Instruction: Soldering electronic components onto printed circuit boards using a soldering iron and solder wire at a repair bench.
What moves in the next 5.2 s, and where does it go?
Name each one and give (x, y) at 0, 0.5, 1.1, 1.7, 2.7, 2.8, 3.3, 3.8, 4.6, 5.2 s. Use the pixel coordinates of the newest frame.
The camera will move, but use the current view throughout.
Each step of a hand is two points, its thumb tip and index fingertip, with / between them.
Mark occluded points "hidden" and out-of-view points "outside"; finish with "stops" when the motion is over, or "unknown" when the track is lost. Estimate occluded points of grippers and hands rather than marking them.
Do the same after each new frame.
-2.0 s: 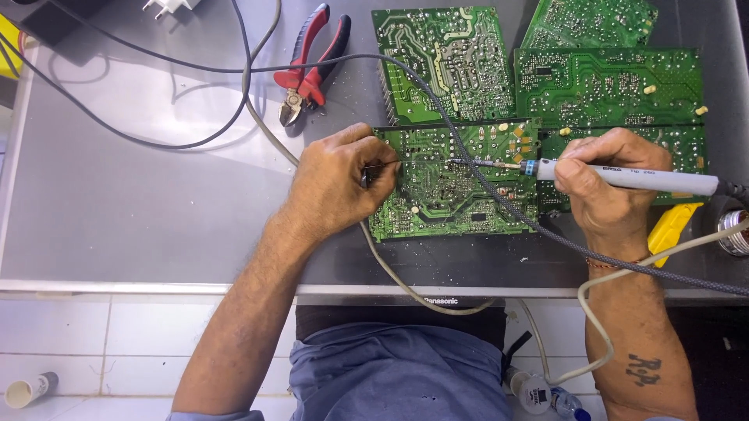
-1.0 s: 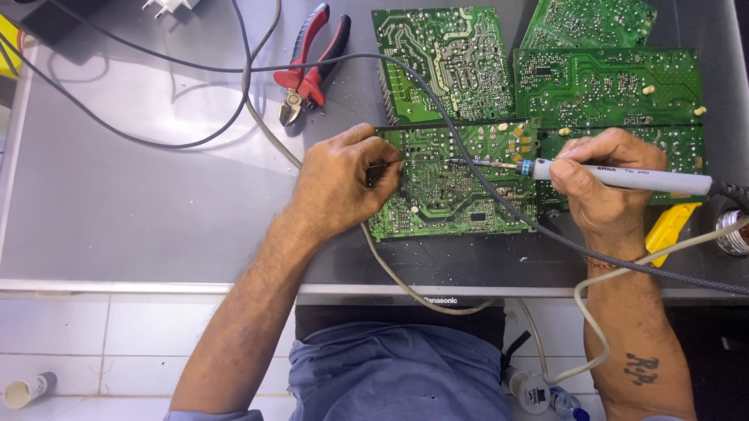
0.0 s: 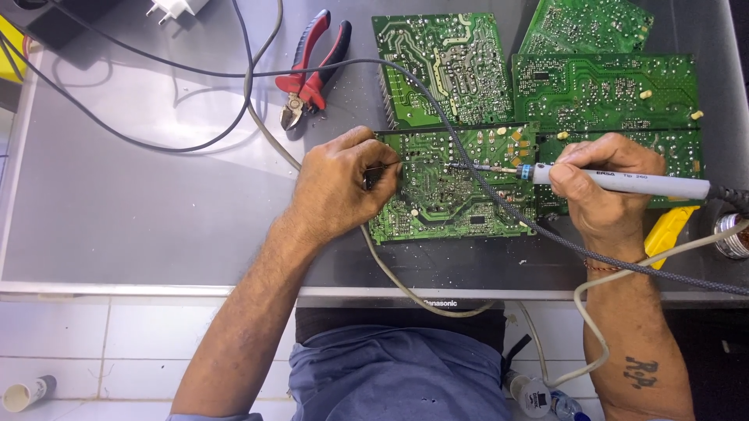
grey soldering iron: (590, 178) (606, 177) (602, 182) stops
small spool of solder wire: (370, 178) (364, 178) (373, 184) (375, 189) (382, 192) stops
left hand: (395, 167)/(393, 162) (394, 168)/(394, 168) (395, 177)/(396, 176) (392, 184)/(398, 186) (400, 184)/(404, 186) stops
right hand: (556, 166)/(567, 164) (578, 164)/(589, 165) (571, 168)/(582, 170) (569, 173)/(577, 171) (562, 173)/(572, 174) stops

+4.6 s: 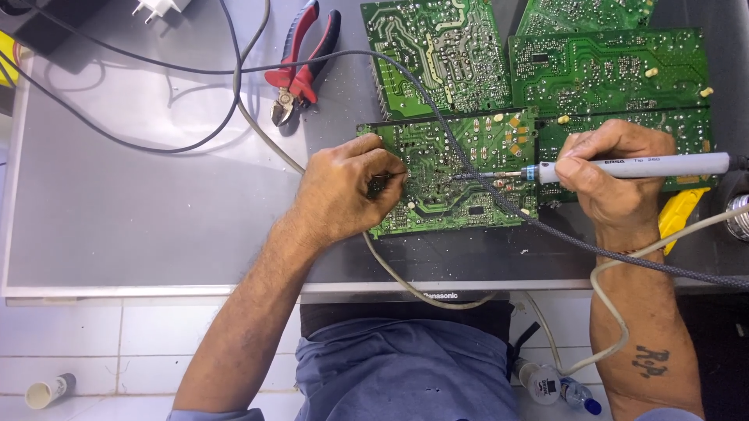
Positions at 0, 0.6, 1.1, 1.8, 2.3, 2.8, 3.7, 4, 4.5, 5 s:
grey soldering iron: (600, 170) (600, 169) (599, 169) (599, 170) (601, 171) (637, 194) (573, 261) (561, 260) stops
right hand: (562, 159)/(576, 161) (563, 159)/(577, 160) (562, 159)/(577, 160) (562, 160)/(575, 164) (562, 164)/(575, 162) (599, 179)/(598, 171) (548, 232)/(567, 242) (537, 237)/(551, 239) stops

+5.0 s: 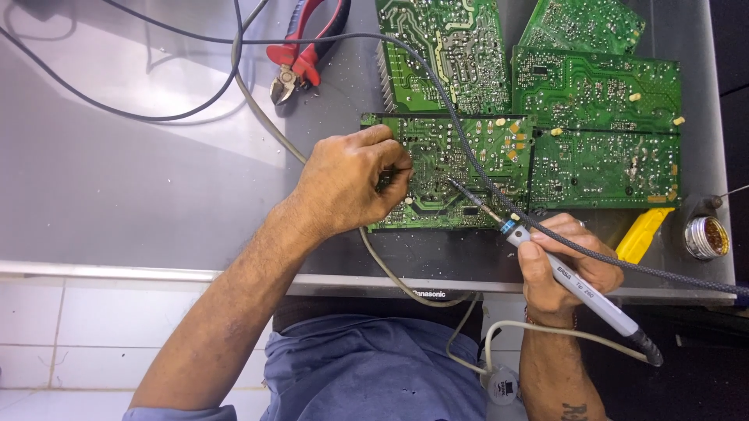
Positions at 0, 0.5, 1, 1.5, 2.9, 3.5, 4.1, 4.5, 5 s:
grey soldering iron: (551, 265) (551, 263) (552, 264) (551, 262) (617, 179) (606, 171) (644, 120) (621, 107) (605, 125)
small spool of solder wire: (385, 179) (384, 179) (384, 179) (385, 179) (380, 168) (374, 122) (372, 127) (380, 140) (380, 144)
left hand: (401, 170)/(402, 171) (401, 171)/(400, 171) (401, 171)/(401, 172) (399, 171)/(401, 172) (398, 160)/(399, 159) (388, 121)/(391, 126) (385, 126)/(388, 131) (393, 137)/(395, 142) (402, 138)/(404, 139)
right hand: (529, 241)/(538, 239) (529, 237)/(537, 237) (531, 235)/(542, 238) (531, 237)/(539, 238) (582, 154)/(590, 157) (584, 156)/(587, 154) (636, 96)/(623, 114) (583, 83)/(588, 101) (579, 103)/(578, 121)

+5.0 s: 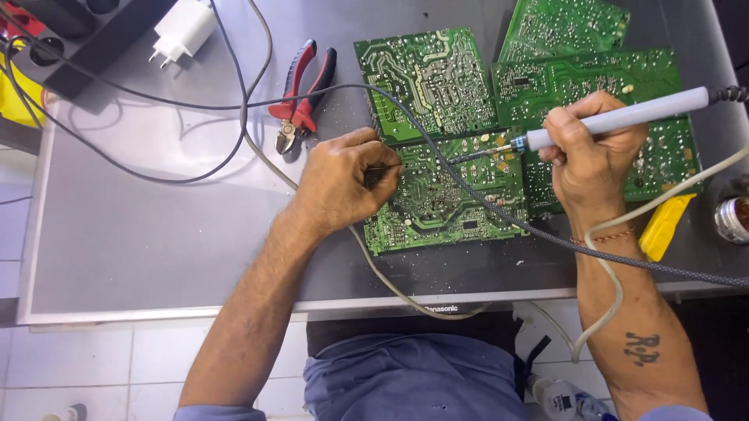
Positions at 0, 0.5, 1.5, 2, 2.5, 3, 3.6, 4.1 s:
right hand: (555, 110)/(558, 127) (550, 114)/(555, 129) (546, 116)/(552, 130) (547, 121)/(551, 134) stops

